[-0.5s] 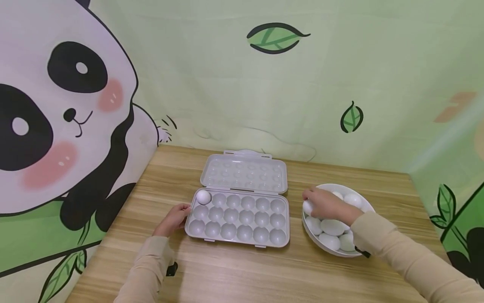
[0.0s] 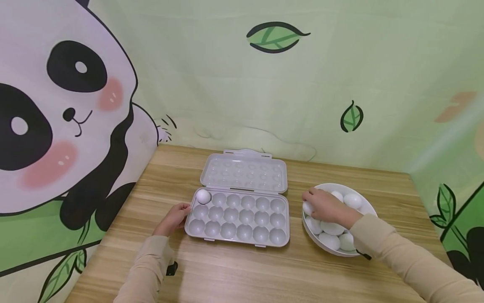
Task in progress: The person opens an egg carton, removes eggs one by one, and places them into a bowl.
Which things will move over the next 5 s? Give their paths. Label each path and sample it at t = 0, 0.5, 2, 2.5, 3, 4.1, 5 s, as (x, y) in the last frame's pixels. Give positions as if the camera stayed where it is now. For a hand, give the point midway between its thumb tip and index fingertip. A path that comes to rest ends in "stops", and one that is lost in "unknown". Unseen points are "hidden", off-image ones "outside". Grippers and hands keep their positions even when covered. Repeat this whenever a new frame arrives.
right hand: (300, 203) (301, 204) (286, 193) (241, 190) (218, 193) (201, 198) (200, 194)

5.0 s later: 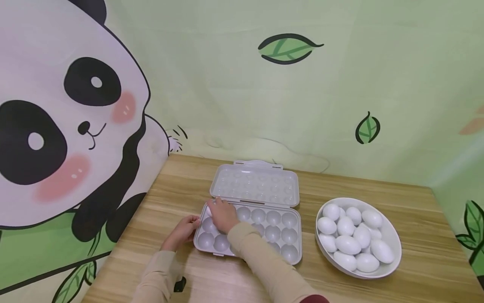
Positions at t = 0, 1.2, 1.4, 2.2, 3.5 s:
white egg: (213, 205) (228, 198) (236, 200) (312, 219) (337, 246)
right hand: (210, 205) (225, 193) (234, 194) (302, 210) (328, 240)

